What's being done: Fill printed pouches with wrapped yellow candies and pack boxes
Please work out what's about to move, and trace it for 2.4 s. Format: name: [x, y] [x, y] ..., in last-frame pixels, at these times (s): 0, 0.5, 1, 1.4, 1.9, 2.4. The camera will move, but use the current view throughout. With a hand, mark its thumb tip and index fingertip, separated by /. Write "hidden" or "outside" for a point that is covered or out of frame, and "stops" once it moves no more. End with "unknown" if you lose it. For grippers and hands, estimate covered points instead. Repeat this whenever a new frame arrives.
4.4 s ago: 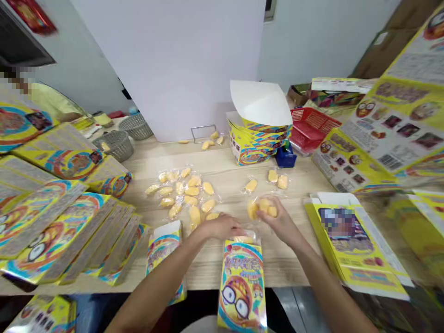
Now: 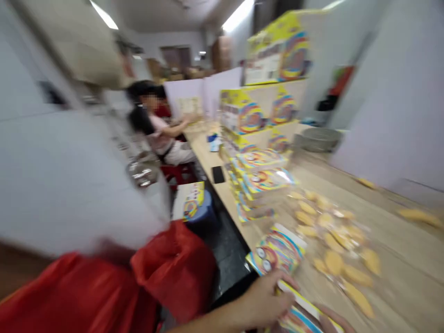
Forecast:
yellow printed candy pouch box: [300, 315] outside outside outside outside hidden
left hand: [297, 299]/[298, 290] outside outside outside [377, 317]/[354, 309] unknown

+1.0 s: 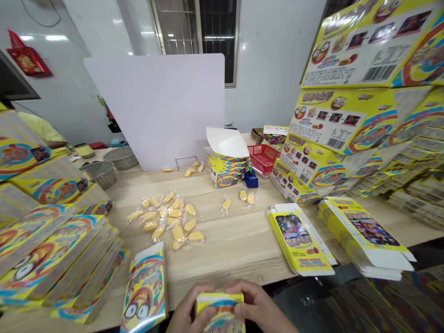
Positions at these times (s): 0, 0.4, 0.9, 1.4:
yellow printed candy pouch box: [220, 315] outside [205, 279] hidden
left hand: [216, 305]/[217, 290] [205, 314]/[207, 300] [189, 261]/[190, 265] unknown
right hand: [235, 305]/[228, 294] [224, 297]/[221, 301] [258, 176]/[257, 176] [255, 178]/[254, 180]

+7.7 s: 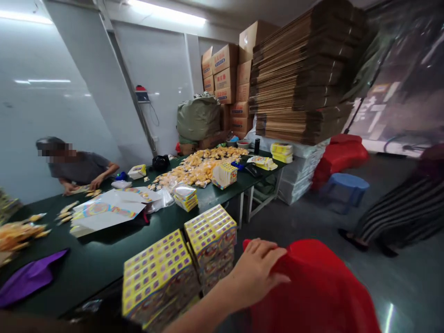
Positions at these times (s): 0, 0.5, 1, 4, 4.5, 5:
red plastic basket: [316, 291] [258, 161] [246, 134] [201, 153] [204, 152] hidden
heap of wrapped yellow candies: hidden hidden hidden [198, 162] [201, 152] [204, 157]

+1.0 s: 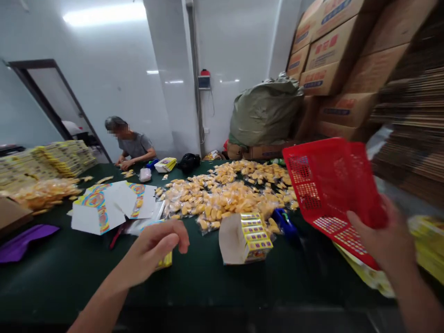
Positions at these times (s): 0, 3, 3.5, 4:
red plastic basket: [334, 196] [235, 170] [239, 169] hidden
heap of wrapped yellow candies: hidden [227, 180] [234, 168] [237, 176]
left hand: [179, 236]/[185, 253] [215, 173]/[211, 176] [247, 167]/[241, 163] [226, 192]/[225, 185]
right hand: [348, 209]/[377, 195] [235, 165]/[235, 167] [245, 168]/[244, 169] unknown

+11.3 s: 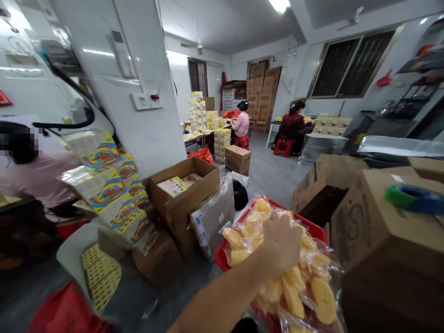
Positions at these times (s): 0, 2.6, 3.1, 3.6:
red plastic basket: hidden [212, 120] [197, 120] [184, 120]
heap of wrapped yellow candies: [281, 266] [213, 120] [200, 122] [184, 122]
left hand: [296, 247]/[296, 237] [212, 116]/[211, 117] [197, 120]/[196, 120] [180, 121]/[178, 120]

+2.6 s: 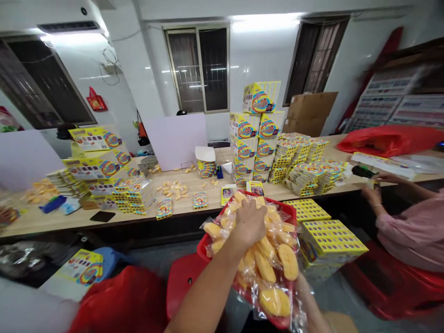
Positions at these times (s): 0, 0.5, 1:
red plastic basket: [250, 254] [211, 189] [195, 164]
heap of wrapped yellow candies: [255, 252] [224, 191] [196, 166]
left hand: [260, 222]/[264, 213] [220, 178]/[221, 174] [188, 162]/[188, 158]

